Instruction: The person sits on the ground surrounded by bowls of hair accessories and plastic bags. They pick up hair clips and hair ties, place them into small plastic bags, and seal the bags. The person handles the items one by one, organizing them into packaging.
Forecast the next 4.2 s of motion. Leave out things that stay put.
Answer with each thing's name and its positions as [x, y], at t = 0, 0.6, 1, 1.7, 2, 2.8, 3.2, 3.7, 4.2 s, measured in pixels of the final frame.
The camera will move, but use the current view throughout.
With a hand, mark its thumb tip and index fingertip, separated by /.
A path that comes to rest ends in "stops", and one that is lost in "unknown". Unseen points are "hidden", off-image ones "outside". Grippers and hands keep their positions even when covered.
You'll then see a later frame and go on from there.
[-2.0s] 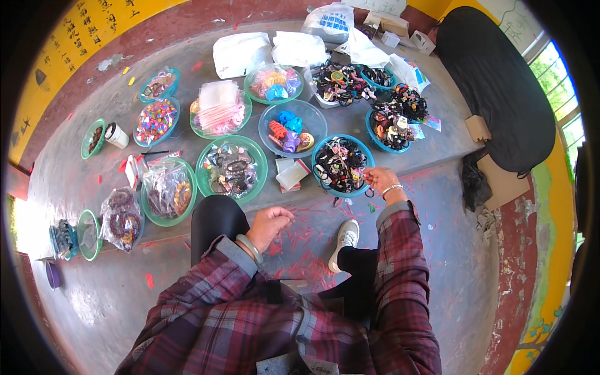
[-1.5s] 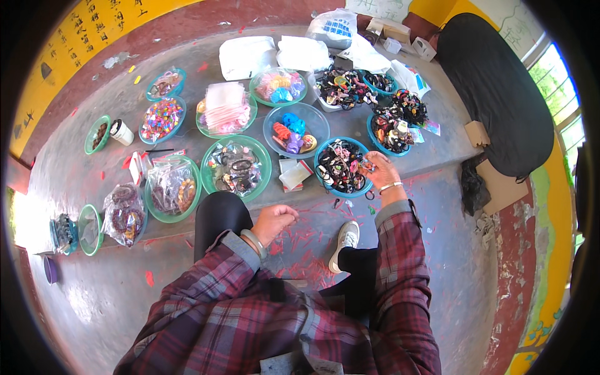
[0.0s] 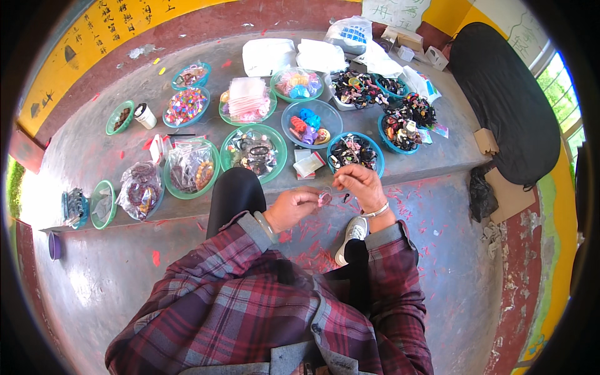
colorful hair tie: [337, 185] [327, 190] [339, 178] [331, 185] [331, 187] [325, 193] hidden hidden hidden
small clear plastic bag: [322, 198] [322, 193] [304, 202] [299, 205] [300, 204] [316, 199] stops
left hand: [317, 205]/[323, 201] [314, 199]/[321, 195] [305, 193]/[308, 191] [303, 197]/[305, 194] [304, 195]/[307, 192] [312, 195]/[318, 196] [312, 197]/[318, 199] [313, 197]/[319, 198] [310, 189]/[320, 193]
right hand: [339, 180]/[336, 177] [330, 187]/[328, 182] [344, 172]/[341, 170] [338, 186]/[329, 176] [330, 184]/[326, 180] [321, 198]/[320, 191] stops

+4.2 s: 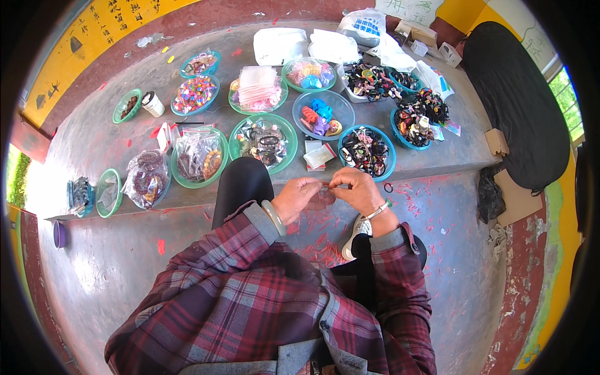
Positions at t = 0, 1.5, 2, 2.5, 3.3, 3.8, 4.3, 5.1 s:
left hand: [321, 183]/[330, 187] [318, 181]/[327, 182] [320, 186]/[324, 182] [316, 178]/[320, 177] [317, 176]/[322, 172] stops
right hand: [334, 192]/[334, 187] [336, 198]/[331, 192] [335, 193]/[334, 187] [333, 180]/[332, 176] [339, 174]/[335, 173] [337, 175]/[335, 173] stops

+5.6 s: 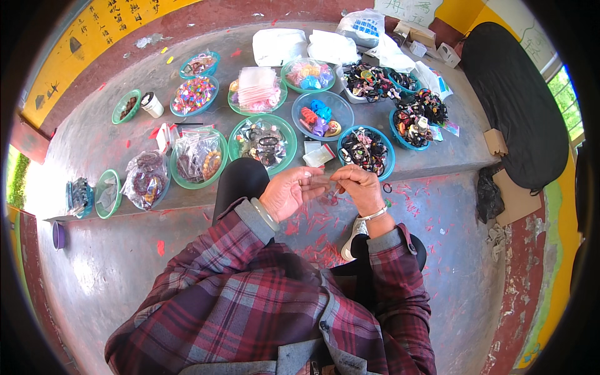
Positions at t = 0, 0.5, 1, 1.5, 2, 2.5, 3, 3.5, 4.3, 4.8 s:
colorful hair tie: hidden hidden hidden hidden hidden [355, 176] [340, 170] [346, 189] [332, 187] [327, 187]
small clear plastic bag: [323, 186] [322, 182] [325, 190] [326, 187] [325, 194] [321, 184] [326, 174] [338, 193] [332, 190] [327, 191]
left hand: [310, 177]/[321, 171] [311, 174]/[316, 175] [321, 180]/[327, 182] [317, 177]/[324, 174] [323, 193]/[321, 192] [313, 173]/[318, 178] [312, 175]/[317, 171] [302, 176]/[308, 173] [327, 194]/[326, 190] [329, 196]/[329, 190]
right hand: [340, 180]/[333, 178] [339, 178]/[335, 168] [333, 185]/[337, 185] [339, 183]/[340, 183] [333, 189]/[335, 189] [354, 168]/[349, 169] [346, 171]/[343, 169] [350, 185]/[352, 188] [333, 193]/[332, 188] [331, 187]/[332, 186]

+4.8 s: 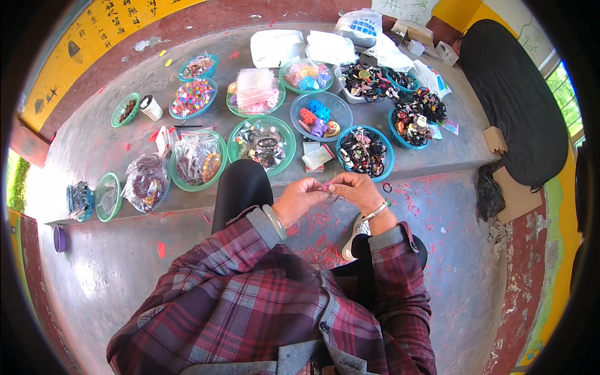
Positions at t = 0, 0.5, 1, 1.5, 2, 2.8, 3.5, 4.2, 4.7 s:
colorful hair tie: [326, 187] [332, 190] [326, 186] [325, 186] [327, 181] [331, 185] [330, 184] [253, 138] hidden
small clear plastic bag: [327, 191] [332, 193] [326, 187] [328, 180] [328, 174] [331, 184] [332, 180] [253, 137] hidden
left hand: [328, 196]/[329, 190] [329, 195]/[329, 191] [325, 192]/[325, 187] [318, 179]/[321, 180] [320, 183]/[322, 182] [325, 186]/[323, 186] [327, 195]/[327, 188] [255, 141]/[255, 140] [246, 160]/[249, 164]
right hand: [331, 188]/[331, 186] [333, 181]/[334, 187] [331, 189]/[333, 187] [331, 186]/[328, 184] [329, 188]/[328, 182] [331, 188]/[328, 184] [332, 184]/[330, 181] [341, 172]/[335, 175] [361, 172]/[353, 177]

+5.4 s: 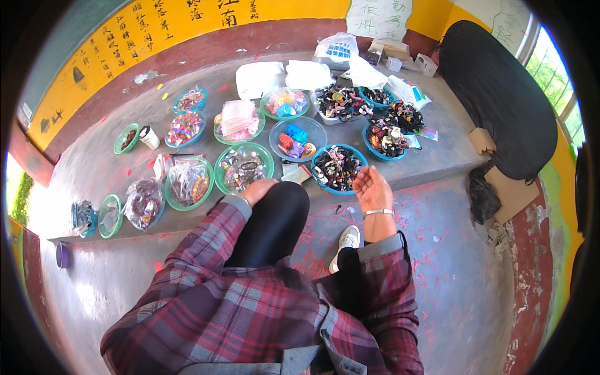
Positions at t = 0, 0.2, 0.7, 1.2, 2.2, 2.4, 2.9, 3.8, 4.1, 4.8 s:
stack of clear bags with red strips: [297, 175] [297, 175] [301, 177] [301, 183] [339, 190] [338, 188] [336, 186] [342, 191] [344, 192] [345, 202]
left hand: [274, 185]/[279, 184] [284, 181]/[286, 185] [297, 187]/[288, 180] [295, 185]/[288, 180] [339, 185]/[345, 185] [337, 185]/[342, 188] [337, 182]/[343, 180] [341, 190]/[347, 189] [344, 190]/[350, 191] [343, 204]/[348, 203]
right hand: [374, 167]/[366, 170] [375, 180]/[367, 182] [362, 196]/[356, 200] [356, 196]/[350, 203] [357, 183]/[356, 187] [352, 181]/[353, 186] [354, 180]/[352, 183] [366, 181]/[361, 184] [372, 181]/[368, 183] [375, 179]/[371, 180]

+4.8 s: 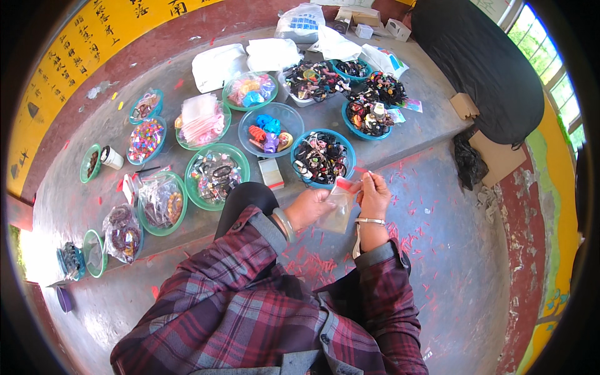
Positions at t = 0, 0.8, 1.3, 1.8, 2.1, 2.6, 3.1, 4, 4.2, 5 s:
stack of clear bags with red strips: [337, 205] [292, 178] [270, 179] stops
single clear bag with red strip: [351, 192] [356, 173] [341, 173] [325, 191] [322, 195] [324, 198] [327, 205] [327, 204] [326, 206] [325, 210]
left hand: [335, 206]/[339, 203] [287, 178]/[288, 176] [268, 182]/[269, 183] [322, 187]/[326, 188] [321, 194]/[323, 193] [323, 201]/[322, 199] [323, 210]/[324, 205] [319, 208]/[318, 206] [318, 209]/[318, 207] [320, 214]/[319, 213]
right hand: [367, 173]/[363, 175] [378, 173]/[374, 176] [360, 174]/[358, 178] [337, 184]/[334, 187] [346, 181]/[339, 185] [335, 190]/[332, 191] [329, 207]/[329, 203] stops

